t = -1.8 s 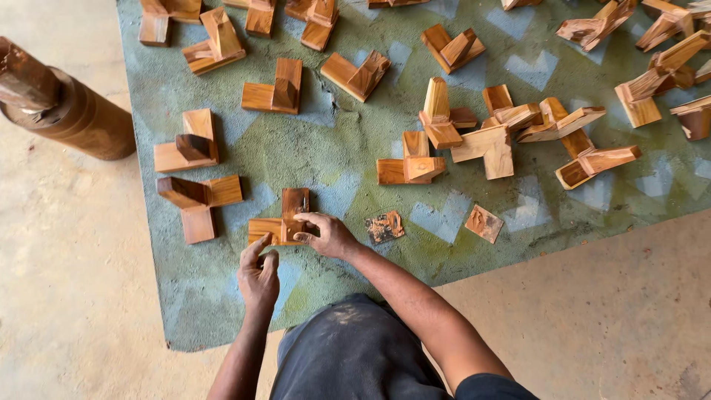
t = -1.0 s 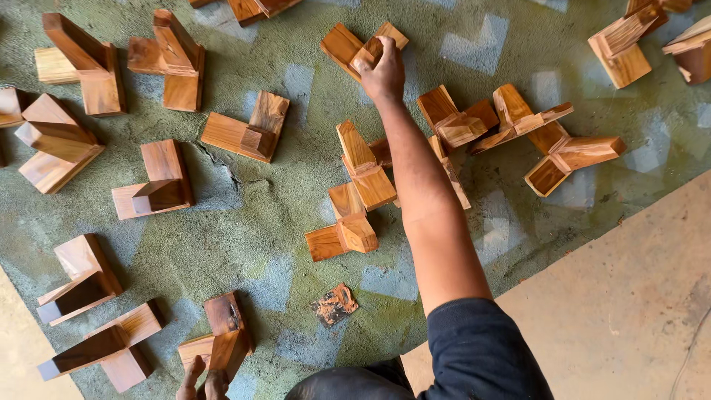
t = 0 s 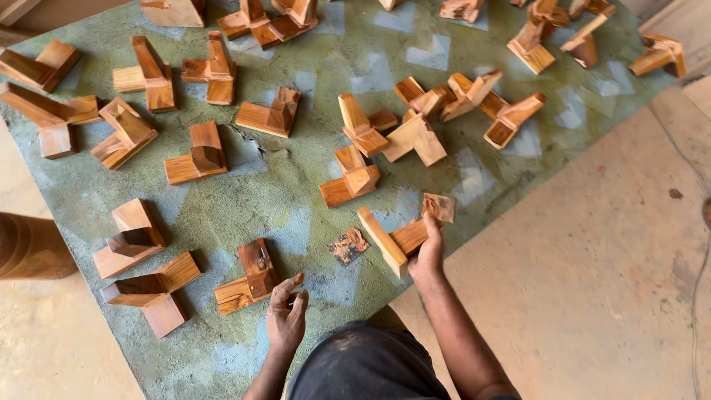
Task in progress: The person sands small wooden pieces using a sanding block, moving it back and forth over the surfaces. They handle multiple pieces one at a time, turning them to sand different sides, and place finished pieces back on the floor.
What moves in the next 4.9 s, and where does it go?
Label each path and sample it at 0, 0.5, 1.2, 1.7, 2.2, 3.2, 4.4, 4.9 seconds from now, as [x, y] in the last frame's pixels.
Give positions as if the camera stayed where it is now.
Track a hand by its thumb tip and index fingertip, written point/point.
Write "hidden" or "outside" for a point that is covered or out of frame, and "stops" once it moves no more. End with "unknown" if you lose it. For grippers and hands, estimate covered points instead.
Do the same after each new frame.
three-armed wooden corner leg: [396, 241] [400, 264] [394, 283] [393, 280] [393, 276] [385, 269] [384, 285] [383, 288]
left hand: [304, 294]/[299, 279] [377, 287]/[378, 273] [391, 319]/[390, 287] [374, 319]/[382, 308] [365, 308]/[385, 298] [361, 302]/[373, 283] [353, 316]/[368, 285] [361, 303]/[364, 280]
right hand: [430, 214]/[423, 215] [429, 234]/[426, 233] [418, 251]/[411, 251] [422, 248]/[419, 250] [415, 241]/[412, 253] [406, 233]/[405, 236] [391, 265]/[392, 267] [389, 271]/[390, 271]

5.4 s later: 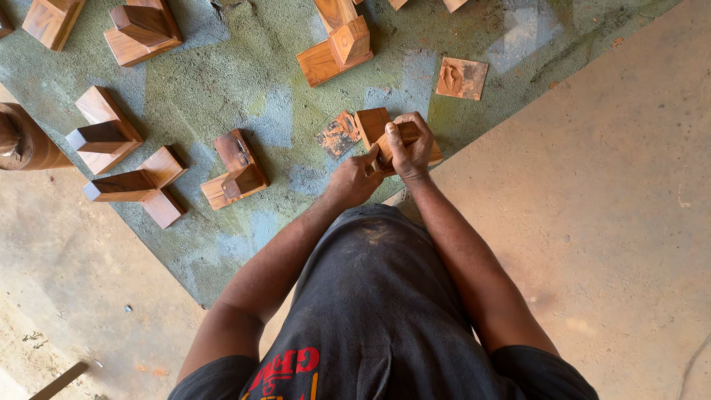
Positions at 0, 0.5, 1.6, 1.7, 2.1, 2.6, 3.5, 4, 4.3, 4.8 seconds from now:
three-armed wooden corner leg: [382, 141] [378, 143] [394, 136] [388, 139] [387, 141] [385, 138] [385, 136] [386, 135] [385, 135] [399, 127]
left hand: [381, 175]/[373, 145] [371, 186]/[377, 167] [365, 168]/[369, 143] [367, 164]/[369, 131] [361, 156]/[368, 126] [361, 144]/[369, 120] [371, 158]/[368, 121] [381, 176]/[371, 136] [387, 189]/[373, 147] [372, 173]/[366, 143]
right hand: [391, 125]/[395, 126] [388, 121]/[393, 126] [419, 93]/[428, 94] [412, 98]/[419, 98] [403, 104]/[409, 109] [402, 102]/[407, 106] [405, 101]/[410, 105] [403, 103]/[408, 109] [404, 102]/[410, 108] [430, 101]/[456, 90]

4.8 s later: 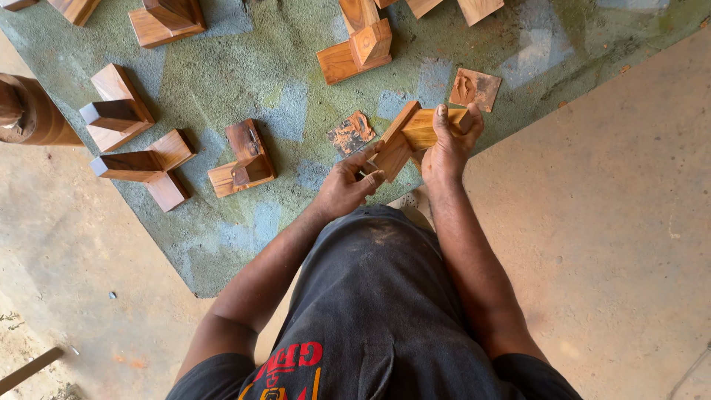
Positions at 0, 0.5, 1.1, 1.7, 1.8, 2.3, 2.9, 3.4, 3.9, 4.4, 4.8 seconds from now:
three-armed wooden corner leg: [411, 133] [418, 154] [406, 160] [408, 160] [407, 158] [408, 157] [418, 157] [420, 150] stops
left hand: [383, 174]/[378, 146] [403, 179]/[396, 141] [410, 182]/[400, 145] [408, 203]/[403, 167] [410, 184]/[400, 150] [404, 204]/[403, 175] [393, 199]/[401, 172] [423, 173]/[436, 153] [421, 158]/[435, 137] [415, 180]/[422, 162] [409, 176]/[422, 159]
right hand: [444, 111]/[469, 103] [436, 126]/[451, 126] [418, 141]/[426, 142] [421, 138]/[431, 140] [420, 138]/[431, 138] [419, 137]/[434, 130] [421, 193]/[455, 166] [420, 192]/[457, 157] stops

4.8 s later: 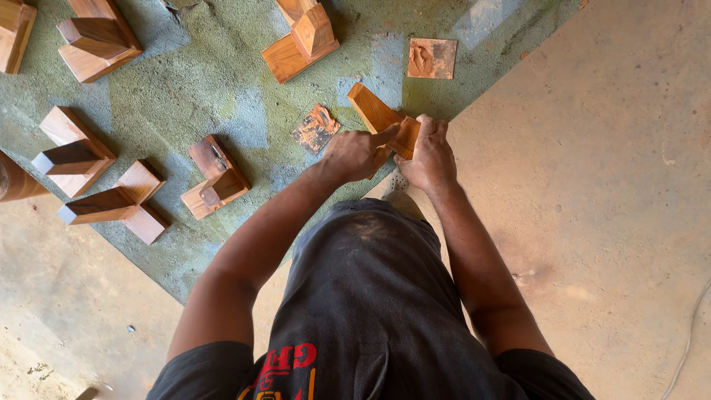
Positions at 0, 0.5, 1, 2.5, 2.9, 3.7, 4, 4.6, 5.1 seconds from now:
three-armed wooden corner leg: [387, 121] [384, 121] [382, 126] hidden [332, 119] [377, 96] [378, 108] [393, 81] [403, 92]
left hand: [383, 150]/[393, 130] [383, 148]/[394, 128] [371, 159]/[383, 142] unknown

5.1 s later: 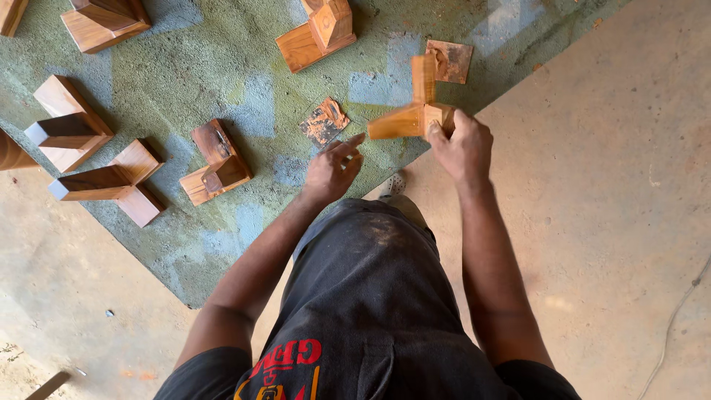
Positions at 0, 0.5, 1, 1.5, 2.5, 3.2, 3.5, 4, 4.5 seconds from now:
three-armed wooden corner leg: [420, 114] [410, 121] [408, 122] [408, 121] [411, 120] [412, 122] [409, 127] [404, 136] [416, 134]
left hand: [360, 158]/[361, 134] [387, 151]/[404, 132] [383, 159]/[385, 146] [383, 152]/[396, 143] [408, 162]/[397, 115] [414, 164]/[412, 127] [396, 186]/[401, 165] [352, 176]/[351, 152] [407, 171]/[417, 149]
right hand: [433, 127]/[441, 127] [422, 109]/[422, 103] [425, 109]/[422, 105] [425, 110]/[421, 106] [427, 111]/[422, 107] [428, 112]/[423, 110] [411, 123]/[429, 111] [417, 161]/[434, 136] [422, 166]/[438, 145]

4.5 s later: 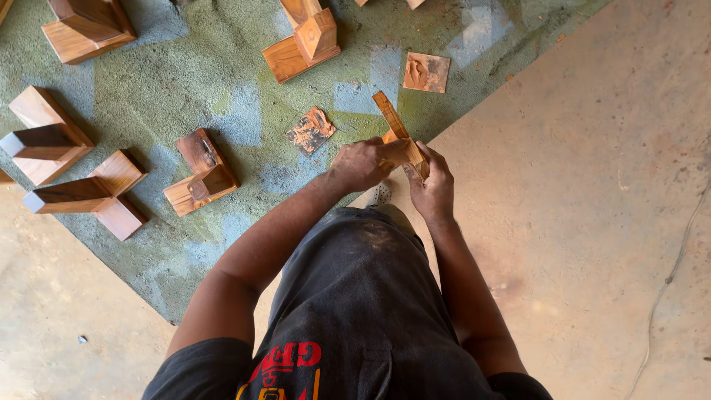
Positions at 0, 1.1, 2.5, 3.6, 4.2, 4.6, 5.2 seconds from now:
three-armed wooden corner leg: [400, 136] [349, 60] [243, 24] stops
square card with orange putty: [425, 72] [425, 72] [429, 57] [416, 104] [405, 75] [384, 73] [352, 81]
left hand: [392, 170]/[401, 149] [280, 189]/[270, 167] [268, 200]/[262, 182] [418, 127]/[391, 90] [367, 136]/[360, 149] [312, 162]/[318, 164] [229, 195]/[236, 198]
right hand: [407, 165]/[421, 144] [385, 84]/[373, 84] [422, 79]/[439, 48] [420, 101]/[412, 100] [412, 73]/[409, 70] [385, 74]/[392, 55] [211, 169]/[196, 138]

